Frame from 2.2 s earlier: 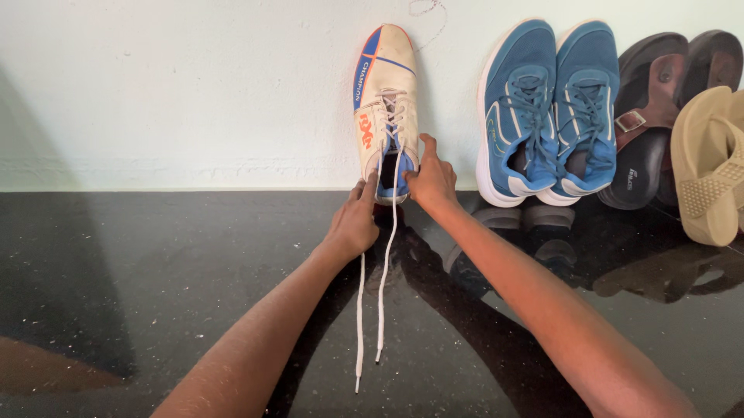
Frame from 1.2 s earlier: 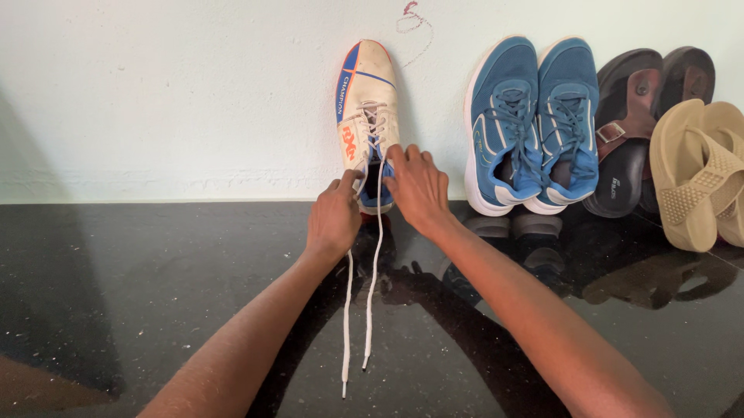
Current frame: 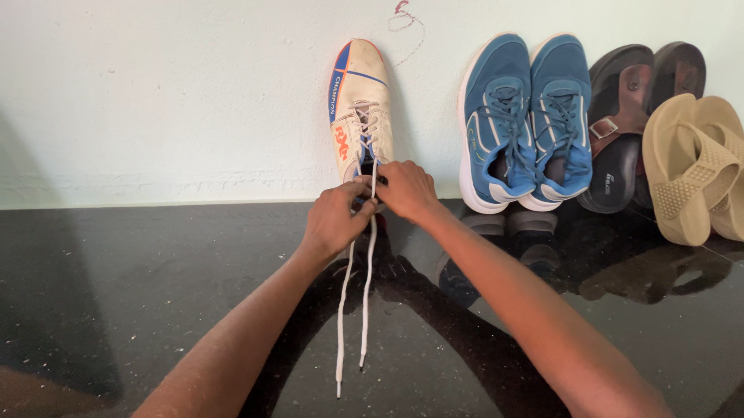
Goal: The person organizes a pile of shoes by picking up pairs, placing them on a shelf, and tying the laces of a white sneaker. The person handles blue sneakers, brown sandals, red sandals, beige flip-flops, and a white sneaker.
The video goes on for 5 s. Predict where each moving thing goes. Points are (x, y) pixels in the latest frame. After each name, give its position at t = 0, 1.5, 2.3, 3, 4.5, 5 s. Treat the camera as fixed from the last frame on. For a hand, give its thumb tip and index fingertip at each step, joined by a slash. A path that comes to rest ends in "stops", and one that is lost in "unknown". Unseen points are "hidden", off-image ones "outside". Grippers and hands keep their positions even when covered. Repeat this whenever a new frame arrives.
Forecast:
left hand: (373, 203)/(369, 197) (349, 195)/(361, 181) (347, 189)/(355, 173) (343, 180)/(351, 170) (340, 182)/(347, 175) (341, 181)/(346, 178)
right hand: (373, 185)/(380, 185) (419, 166)/(415, 160) (370, 163)/(363, 161) (377, 170)/(365, 162) (439, 123)/(427, 113) (424, 187)/(416, 162)

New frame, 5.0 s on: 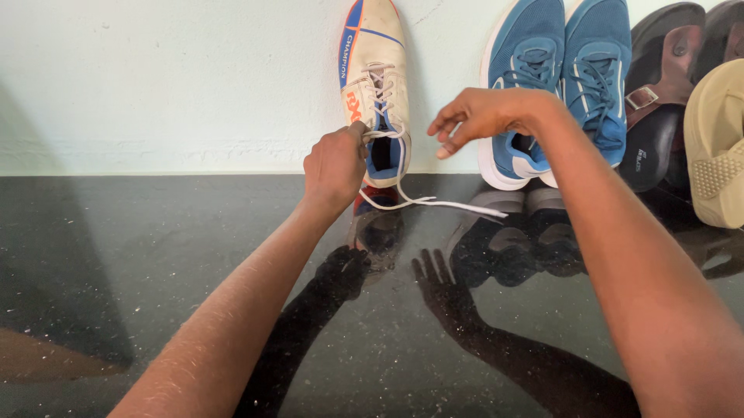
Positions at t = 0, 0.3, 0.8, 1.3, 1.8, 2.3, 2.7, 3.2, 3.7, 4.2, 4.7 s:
white lace-up sneaker with blue and orange trim: (375, 89) (374, 91) (373, 92) (374, 94) (375, 94) (376, 104) (376, 105) (372, 105) (374, 106) (372, 108) (391, 110)
left hand: (355, 151)/(360, 148) (354, 148)/(359, 143) (347, 144)/(356, 121) (332, 135)/(332, 123) (324, 137)/(317, 124) (371, 136)/(364, 127) (358, 132)/(360, 125) (356, 126)/(354, 120) (351, 128)/(350, 122) (347, 130)/(345, 124) (351, 136)/(347, 129)
right hand: (443, 158)/(433, 133) (400, 148)/(405, 132) (402, 130)/(405, 136) (445, 123)/(447, 129) (458, 140)/(457, 138) (412, 145)/(419, 131) (404, 147)/(411, 142) (404, 132)/(414, 137) (412, 130)/(421, 136) (426, 128)/(433, 132) (423, 133)/(433, 134)

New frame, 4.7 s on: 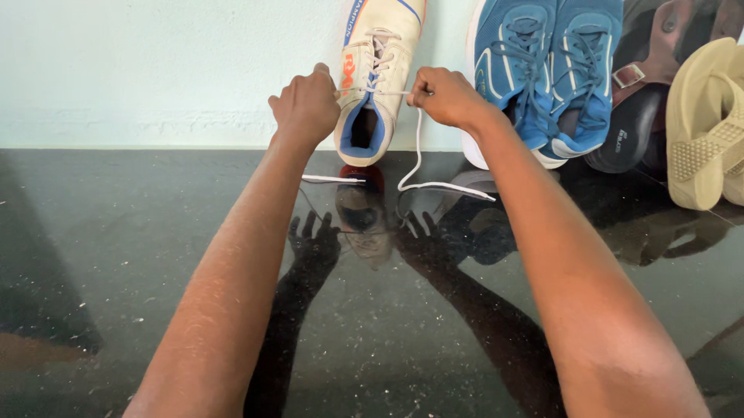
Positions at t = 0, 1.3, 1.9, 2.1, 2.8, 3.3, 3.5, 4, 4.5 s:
white lace-up sneaker with blue and orange trim: (375, 70) (361, 61) (367, 63) (367, 65) (362, 65) (360, 65) (365, 67) (371, 62) (364, 66)
left hand: (331, 98)/(327, 90) (334, 89)/(328, 86) (336, 87)/(331, 77) (330, 88)/(331, 73) (315, 86)/(323, 74) (306, 99)/(311, 90) (320, 115)/(316, 114) (298, 137)/(284, 118) (342, 118)/(331, 106)
right hand: (409, 98)/(420, 100) (393, 73)/(398, 81) (421, 85)/(413, 75) (423, 86)/(411, 81) (424, 89)/(416, 91) (422, 96)/(410, 97) (409, 113)/(409, 116) (410, 121)/(415, 123) (404, 105)/(408, 114)

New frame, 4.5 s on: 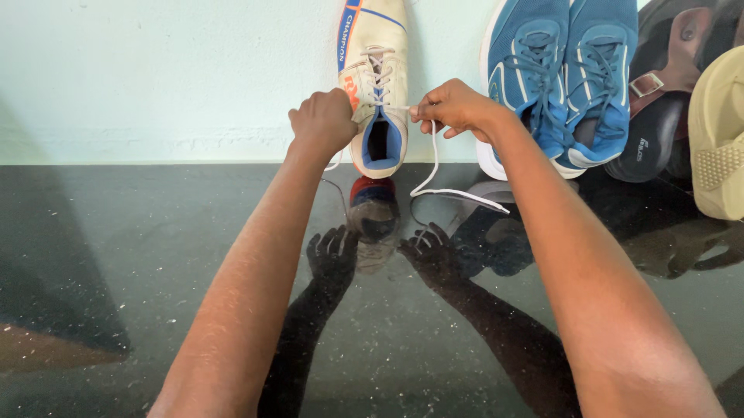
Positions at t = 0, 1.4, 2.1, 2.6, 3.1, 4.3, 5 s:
white lace-up sneaker with blue and orange trim: (375, 79) (371, 84) (366, 81) (358, 75) (370, 73) (381, 79) (379, 79)
left hand: (355, 129)/(345, 117) (337, 104)/(334, 102) (328, 107)/(326, 104) (318, 82)/(307, 103) (281, 23)/(291, 48) (395, 46)/(391, 32) (392, 74)/(383, 68)
right hand: (414, 115)/(418, 123) (432, 106)/(421, 108) (424, 111)/(422, 112) (418, 91)/(422, 107) (466, 45)/(455, 62) (407, 30)/(404, 24) (398, 51)/(389, 49)

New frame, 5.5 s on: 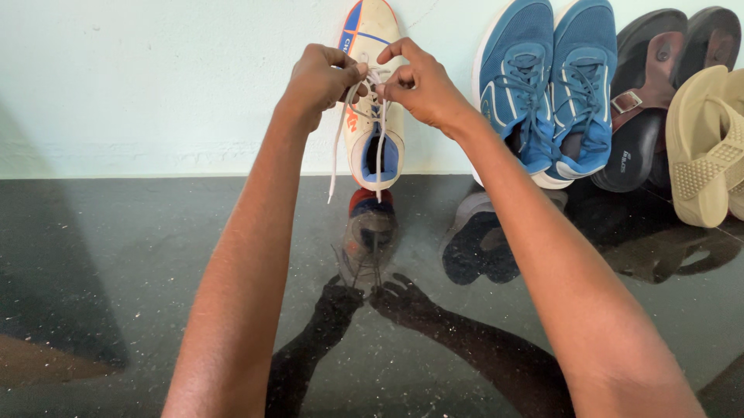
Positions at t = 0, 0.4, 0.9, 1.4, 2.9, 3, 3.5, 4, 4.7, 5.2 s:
left hand: (365, 66)/(359, 76) (358, 70)/(357, 90) (378, 78)/(360, 98) (365, 79)/(352, 96) (334, 67)/(327, 102) (324, 70)/(320, 106) (303, 114)/(293, 119) (285, 112)/(287, 116) (331, 117)/(324, 117) (345, 119)/(334, 112)
right hand: (380, 91)/(382, 64) (385, 83)/(384, 79) (384, 81)/(375, 78) (383, 78)/(382, 71) (394, 102)/(400, 94) (401, 106)/(406, 97) (428, 123)/(434, 118) (439, 120)/(444, 119) (400, 138)/(403, 132) (397, 128)/(399, 125)

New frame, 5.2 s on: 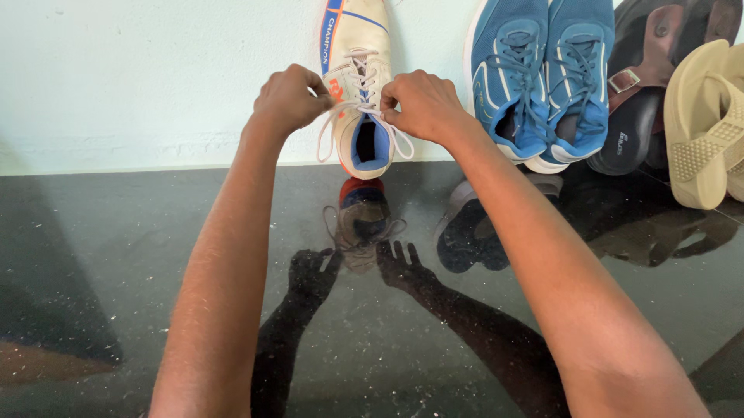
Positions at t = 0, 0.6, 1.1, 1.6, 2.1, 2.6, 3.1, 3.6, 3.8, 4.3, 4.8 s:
left hand: (335, 108)/(324, 100) (335, 96)/(336, 83) (335, 108)/(347, 103) (337, 105)/(343, 104) (327, 107)/(336, 105) (325, 104)/(328, 108) (324, 104)/(327, 108) (323, 102)/(326, 108) (323, 106)/(326, 112) stops
right hand: (389, 115)/(391, 113) (374, 102)/(373, 104) (386, 121)/(393, 116) (388, 114)/(386, 104) (394, 109)/(396, 109) (397, 105)/(399, 106) (399, 103)/(399, 103) (412, 100)/(399, 100) (412, 100)/(401, 101) (419, 99)/(410, 102) (417, 104)/(409, 104)

